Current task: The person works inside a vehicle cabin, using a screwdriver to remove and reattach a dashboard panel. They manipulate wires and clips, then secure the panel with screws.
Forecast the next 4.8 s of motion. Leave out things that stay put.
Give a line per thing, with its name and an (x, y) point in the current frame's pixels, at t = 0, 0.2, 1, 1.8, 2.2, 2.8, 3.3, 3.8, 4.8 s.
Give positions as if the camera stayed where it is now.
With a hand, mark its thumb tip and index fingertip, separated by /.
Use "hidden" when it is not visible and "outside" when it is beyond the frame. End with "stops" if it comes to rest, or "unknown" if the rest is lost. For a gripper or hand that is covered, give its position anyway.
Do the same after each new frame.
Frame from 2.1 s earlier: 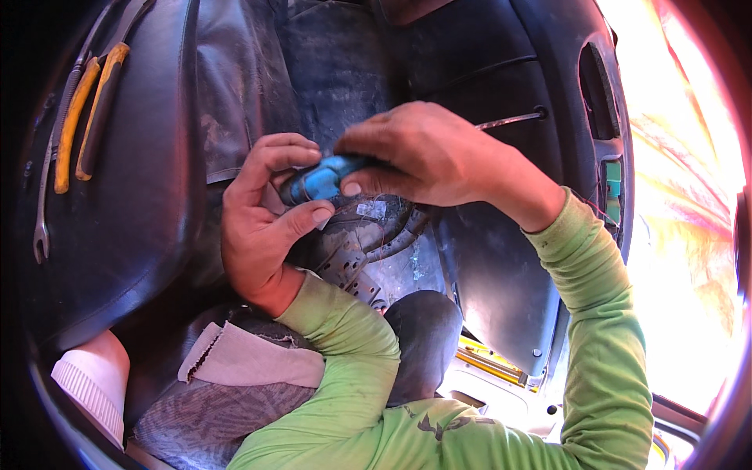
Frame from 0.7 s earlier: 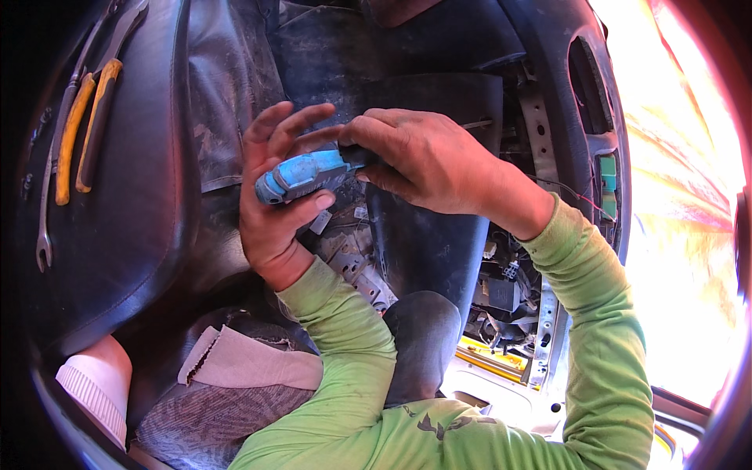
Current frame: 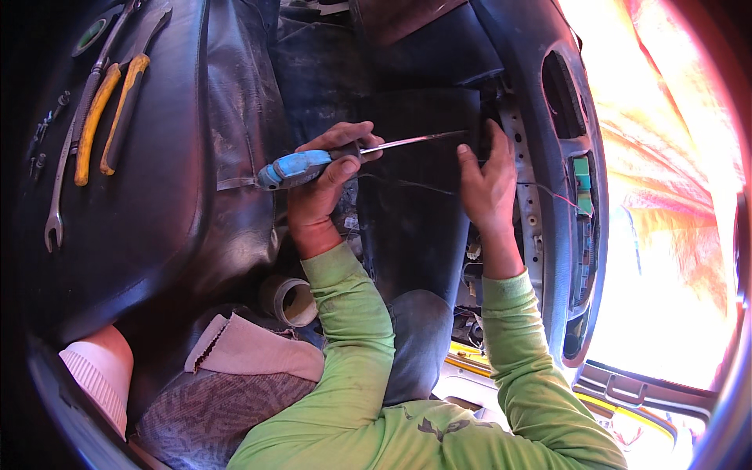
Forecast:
blue-handled screwdriver: (323, 161) (321, 160) (297, 166) (284, 202) (336, 190) (406, 114) (398, 113) (417, 116) (369, 107)
black dashboard cover panel: (414, 211) (411, 212) (406, 207) (401, 212) (408, 224) (412, 216) (409, 214) (413, 216) (395, 205)
left hand: (353, 167)/(366, 122) (346, 160)/(356, 122) (324, 161)/(343, 147) (330, 205)/(346, 184) (403, 186)/(403, 175) (419, 131)/(414, 118) (412, 131)/(405, 123) (424, 134)/(404, 124) (391, 125)/(390, 131)
right hand: (463, 147)/(490, 119) (465, 138)/(477, 128) (450, 123)/(445, 119) (438, 127)/(422, 120) (452, 117)/(442, 116) (446, 123)/(431, 116) (434, 125)/(422, 116) (448, 123)/(432, 122) (424, 121)/(431, 98)

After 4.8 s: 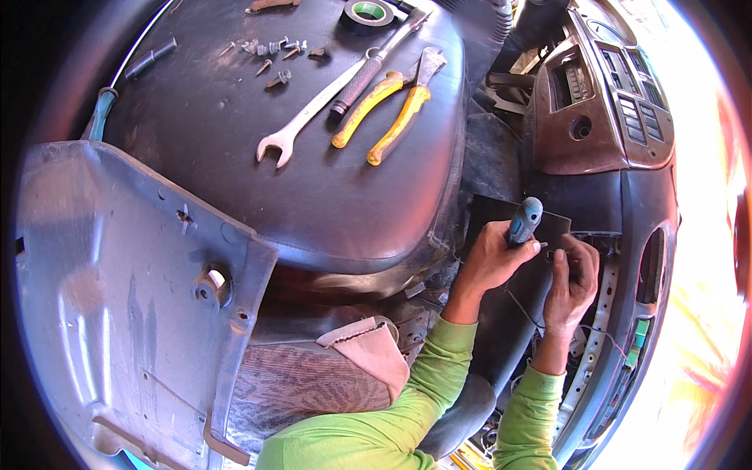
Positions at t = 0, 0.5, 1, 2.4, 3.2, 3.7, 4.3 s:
blue-handled screwdriver: (524, 223) (495, 203) hidden (511, 192) (514, 249) (520, 311) (501, 345)
black dashboard cover panel: (513, 305) (505, 307) (500, 315) (467, 307) (492, 324) (496, 327) (491, 338)
left hand: (534, 245)/(529, 247) (513, 216)/(497, 202) (498, 207)/(497, 197) (523, 214)/(511, 195) (526, 279)/(519, 245) (519, 334)/(518, 320) (493, 360)/(506, 339)
right hand: (557, 253)/(568, 237) (472, 133)/(470, 123) (446, 177)/(449, 144) (431, 412)/(441, 398) (470, 412)/(473, 404) (471, 428)/(478, 418) (483, 424)/(481, 418)

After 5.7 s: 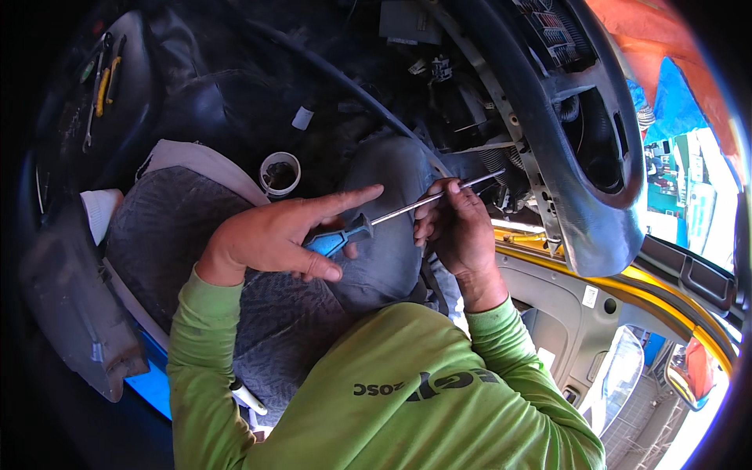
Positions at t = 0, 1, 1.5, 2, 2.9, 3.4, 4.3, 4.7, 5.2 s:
blue-handled screwdriver: (358, 229) (393, 229) (393, 229) (408, 218) (408, 243) (410, 225) (409, 246) (396, 218) (389, 220)
left hand: (337, 281)/(370, 195) (375, 263)/(402, 206) (375, 265)/(400, 213) (367, 266)/(404, 210) (394, 288)/(401, 238) (382, 265)/(390, 229) (373, 284)/(374, 252) (365, 293)/(365, 231) (365, 269)/(373, 225)
right hand: (456, 181)/(433, 187) (484, 165)/(462, 175) (484, 166)/(462, 176) (504, 159)/(482, 164) (487, 180)/(460, 189) (482, 180)/(452, 178) (433, 247)/(423, 171) (408, 225)/(421, 174) (406, 225)/(413, 182)

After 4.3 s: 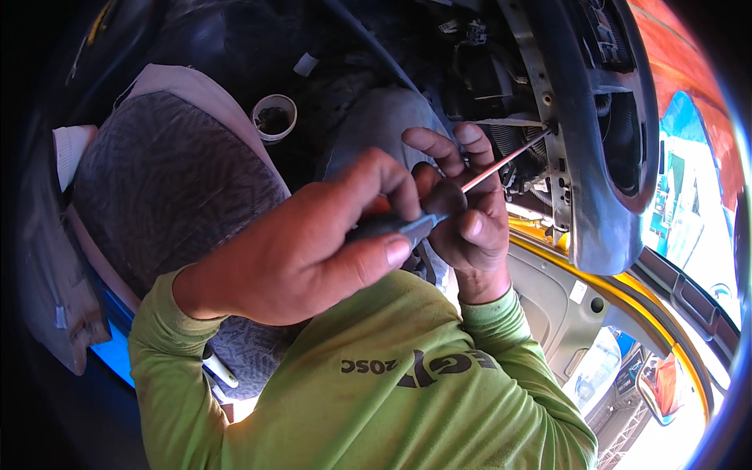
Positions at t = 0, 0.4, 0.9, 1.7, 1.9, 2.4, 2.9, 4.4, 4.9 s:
blue-handled screwdriver: (437, 207) (422, 172) (413, 174) (408, 187) (410, 189) (404, 194) (395, 189) hidden hidden
left hand: (393, 246)/(396, 208) (376, 257)/(389, 181) (376, 227)/(399, 175) (385, 187)/(395, 186) (383, 219)/(387, 172) (387, 225)/(390, 178) (398, 200)/(402, 176) (422, 6)/(436, 34) outside
right hand: (464, 212)/(456, 127) (433, 183)/(448, 131) (432, 183)/(439, 137) (433, 192)/(439, 131) (421, 175)/(440, 138) (441, 174)/(440, 136) (534, 137)/(512, 126) outside unknown

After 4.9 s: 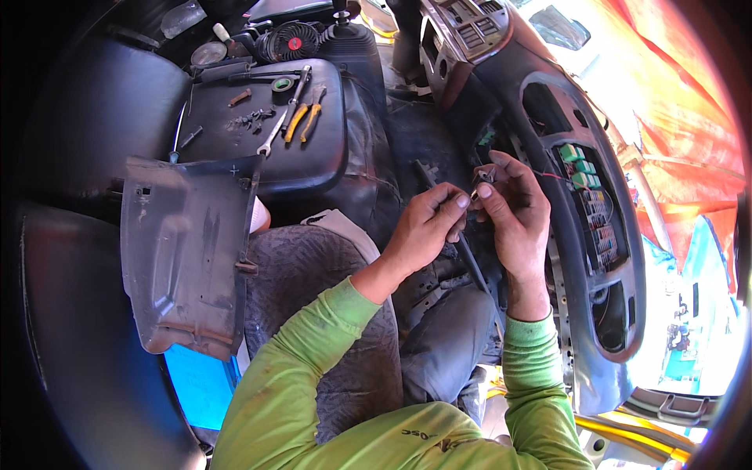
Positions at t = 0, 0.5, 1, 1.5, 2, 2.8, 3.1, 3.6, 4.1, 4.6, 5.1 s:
dark metal screw: (472, 196) (442, 166) (412, 154) (413, 157) (411, 163) (375, 150) stops
small black clip: (484, 177) (449, 146) (417, 147) (422, 149) (424, 157) (430, 200) hidden hidden hidden hidden hidden
left hand: (465, 198)/(470, 210) (435, 174)/(443, 177) (413, 169)/(413, 152) (409, 163)/(412, 153) (412, 162)/(412, 158) (383, 154)/(376, 145) (379, 153)/(373, 143) (385, 154)/(377, 144) (379, 149)/(382, 152) (382, 153)/(380, 143) (381, 152)/(382, 142)
right hand: (486, 183)/(489, 161) (450, 155)/(454, 146) (420, 151)/(420, 141) (431, 145)/(428, 141) (437, 148)/(430, 147) (437, 183)/(421, 186) (364, 249)/(357, 255) (366, 254)/(359, 257) stops

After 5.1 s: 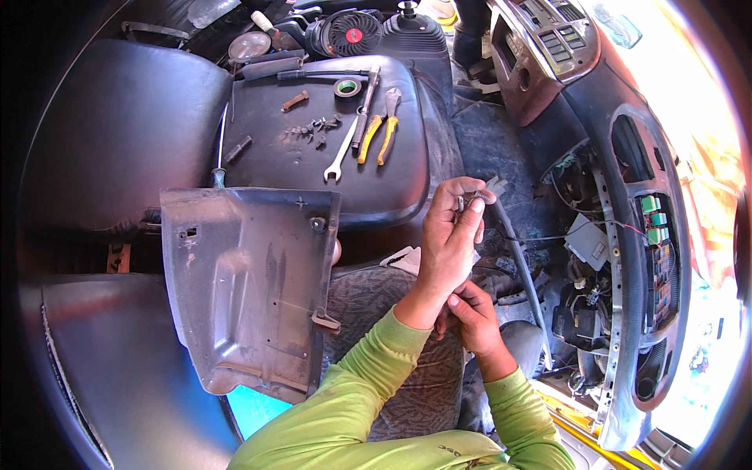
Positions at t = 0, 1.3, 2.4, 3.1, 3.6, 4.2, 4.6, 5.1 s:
black dashboard cover panel: (521, 261) (521, 261) (521, 261) (521, 261) (507, 254) (542, 261) (549, 265) (542, 259)
dark metal screw: (472, 195) (473, 199) (481, 210) (468, 208) (466, 213) (496, 230) (499, 212) (519, 182)
small black clip: hidden hidden (326, 170) hidden hidden hidden hidden (317, 153)
left hand: (480, 199)/(480, 186) (478, 204)/(477, 190) (500, 209)/(497, 207) (485, 208)/(479, 202) (492, 212)/(490, 198) (510, 238)/(514, 227) (515, 222)/(511, 213) (535, 187)/(530, 180)
right hand: (452, 296)/(442, 297) (454, 289)/(441, 291) (333, 182)/(326, 166) (462, 322)/(483, 291) (525, 318)/(535, 314) (562, 323)/(577, 322) (569, 340)/(579, 346) (569, 323)/(579, 328)

